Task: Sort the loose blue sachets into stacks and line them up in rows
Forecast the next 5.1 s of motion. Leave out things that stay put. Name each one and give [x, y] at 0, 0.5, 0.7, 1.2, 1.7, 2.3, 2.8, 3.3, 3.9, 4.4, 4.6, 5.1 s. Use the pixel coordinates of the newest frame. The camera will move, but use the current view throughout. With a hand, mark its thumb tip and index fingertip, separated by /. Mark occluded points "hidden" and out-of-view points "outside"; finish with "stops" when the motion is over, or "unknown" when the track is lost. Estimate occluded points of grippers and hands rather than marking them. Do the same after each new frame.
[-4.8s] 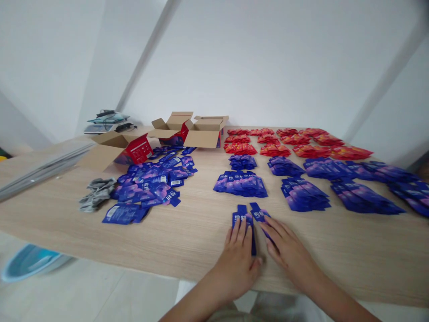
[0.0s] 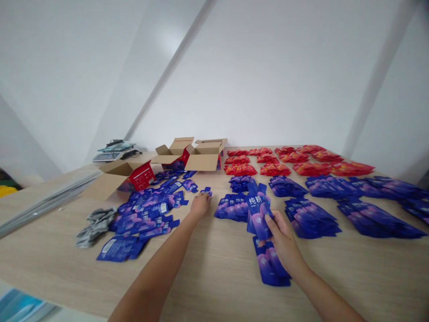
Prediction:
stack of blue sachets: [270, 262] [270, 262] [270, 262] [270, 262] [277, 255] [268, 254] [270, 260] stops
blue sachet: [259, 215] [275, 208] [285, 222] [305, 256] [298, 255] [291, 253] [300, 257] stops
blue sachet: [205, 194] [192, 213] [205, 228] [250, 252] [251, 252] [246, 250] [245, 258] stops
blue sachet: hidden hidden hidden hidden hidden hidden hidden [181, 187] [239, 203] [237, 213] [236, 214] [248, 207]
left hand: [210, 199]/[211, 199] [195, 212]/[189, 207] [209, 226]/[202, 217] [252, 258]/[246, 235] [278, 291]/[261, 243] [289, 300]/[282, 252] [179, 207]/[184, 197] [186, 192]/[186, 193] [234, 194]/[231, 197] [248, 215]/[240, 221] [239, 208]/[238, 222] [202, 192]/[199, 189]
right hand: [265, 216]/[262, 216] [282, 208]/[280, 212] [291, 218]/[292, 223] [315, 255]/[314, 259] [307, 256]/[306, 262] [290, 269]/[280, 245] [275, 284]/[264, 260] [248, 244]/[237, 234] [251, 212]/[246, 223] [246, 217]/[247, 228] [243, 221]/[245, 234] [251, 215]/[252, 226]

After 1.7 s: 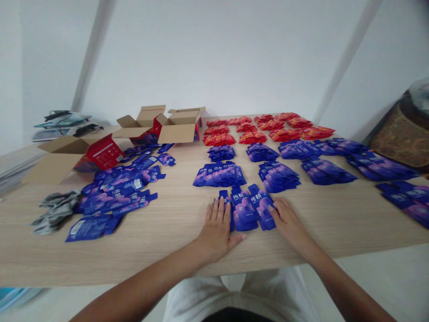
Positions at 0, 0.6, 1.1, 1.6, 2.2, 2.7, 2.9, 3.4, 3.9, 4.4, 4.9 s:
blue sachet: hidden hidden hidden [148, 160] [209, 169] [208, 180] [207, 181] [219, 173] [225, 167] [223, 167] [212, 176]
blue sachet: [166, 160] [166, 160] [166, 160] [166, 160] [166, 160] [166, 160] [166, 160] [163, 159] [170, 163] [174, 186] [171, 187]
left hand: [245, 235]/[234, 203] [253, 240]/[250, 207] [152, 182]/[157, 171] [157, 166]/[157, 167] [205, 162]/[203, 166] [220, 180]/[213, 187] [211, 175]/[211, 188] [177, 164]/[173, 162] [172, 173]/[172, 173] [176, 183]/[167, 183] [166, 193]/[167, 186]
right hand: [270, 207]/[269, 211] [256, 219]/[250, 202] [244, 231]/[235, 216] [221, 205]/[211, 198] [223, 177]/[219, 188] [219, 183]/[220, 192] [215, 187]/[219, 197] [223, 180]/[225, 190] [230, 174]/[228, 186] [229, 175]/[227, 186] [220, 184]/[215, 184]

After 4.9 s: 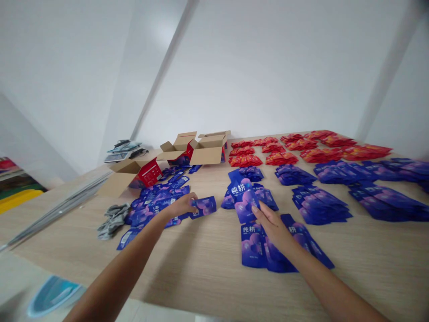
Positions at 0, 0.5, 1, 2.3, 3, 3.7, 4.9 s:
blue sachet: [245, 199] [246, 201] [238, 197] [233, 239] [233, 239] hidden hidden
blue sachet: [203, 207] [236, 197] [237, 200] [221, 246] stops
blue sachet: hidden hidden [178, 217] [176, 217] [199, 207] [234, 208] [243, 214]
blue sachet: hidden hidden hidden hidden hidden [171, 220] [225, 213]
left hand: [199, 211]/[199, 205] [231, 193]/[234, 197] [243, 194]/[241, 192] [179, 219]/[178, 211] [194, 215]/[194, 203] [227, 204]/[229, 213] [222, 204]/[225, 203]
right hand: [252, 208]/[247, 207] [254, 208]/[250, 216] [253, 209]/[254, 204] [231, 265]/[225, 242] [232, 256]/[226, 242] [238, 224]/[234, 228] [249, 224]/[255, 237]

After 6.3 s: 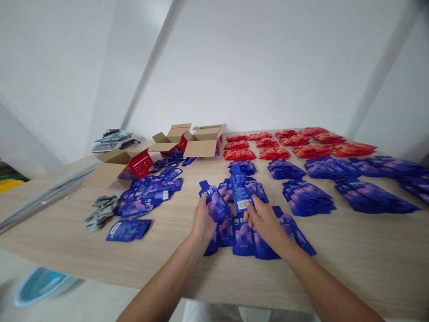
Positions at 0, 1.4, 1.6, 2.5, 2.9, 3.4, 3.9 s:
stack of blue sachets: [255, 235] [254, 234] [254, 235] [252, 237] [257, 238] [265, 249] [267, 256]
blue sachet: [216, 202] [222, 224] [224, 223] hidden hidden hidden hidden
blue sachet: [241, 193] [237, 230] [239, 231] hidden hidden hidden hidden
left hand: [209, 192]/[223, 191] [232, 236]/[220, 217] [235, 235]/[223, 215] [234, 231]/[227, 223] [246, 232]/[241, 227] [259, 241]/[255, 237] [265, 247]/[263, 231]
right hand: [245, 204]/[242, 207] [242, 226]/[246, 213] [258, 222]/[263, 215] [244, 233]/[259, 214] [250, 239]/[261, 217] [259, 244]/[267, 220] [265, 247]/[271, 224]

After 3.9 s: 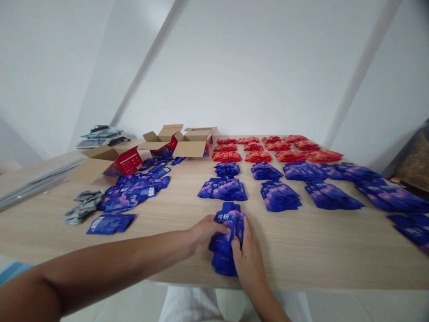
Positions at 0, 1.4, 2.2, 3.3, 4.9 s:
stack of blue sachets: [228, 237] [226, 202] [227, 210] [236, 206] [353, 245]
left hand: [233, 235]/[235, 223] [224, 217]/[217, 194] [224, 231]/[222, 200] [224, 200]/[224, 210] [345, 246]/[352, 237]
right hand: [236, 237]/[245, 218] [224, 214]/[241, 189] [223, 220]/[234, 198] [231, 207]/[232, 200] [340, 233]/[333, 231]

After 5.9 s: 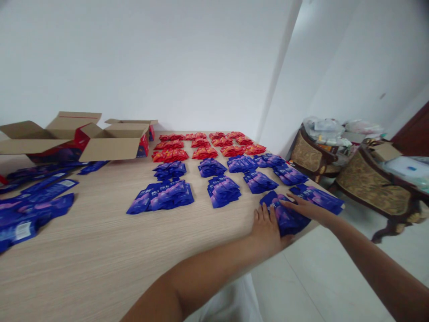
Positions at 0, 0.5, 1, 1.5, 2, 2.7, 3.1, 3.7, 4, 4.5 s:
left hand: [297, 238]/[273, 207] [295, 237]/[277, 206] [296, 237]/[277, 203] [297, 233]/[278, 205] [301, 236]/[274, 201] [295, 239]/[272, 201] [284, 245]/[269, 202] [281, 232]/[268, 202] [285, 235]/[269, 203] [289, 235]/[272, 206]
right hand: [282, 204]/[282, 197] [292, 211]/[284, 206] [291, 206]/[284, 198] [288, 206]/[285, 197] [292, 204]/[286, 197] [286, 219]/[279, 203] [292, 226]/[281, 211] [289, 223]/[284, 209] [294, 224]/[285, 209] [297, 224]/[289, 211]

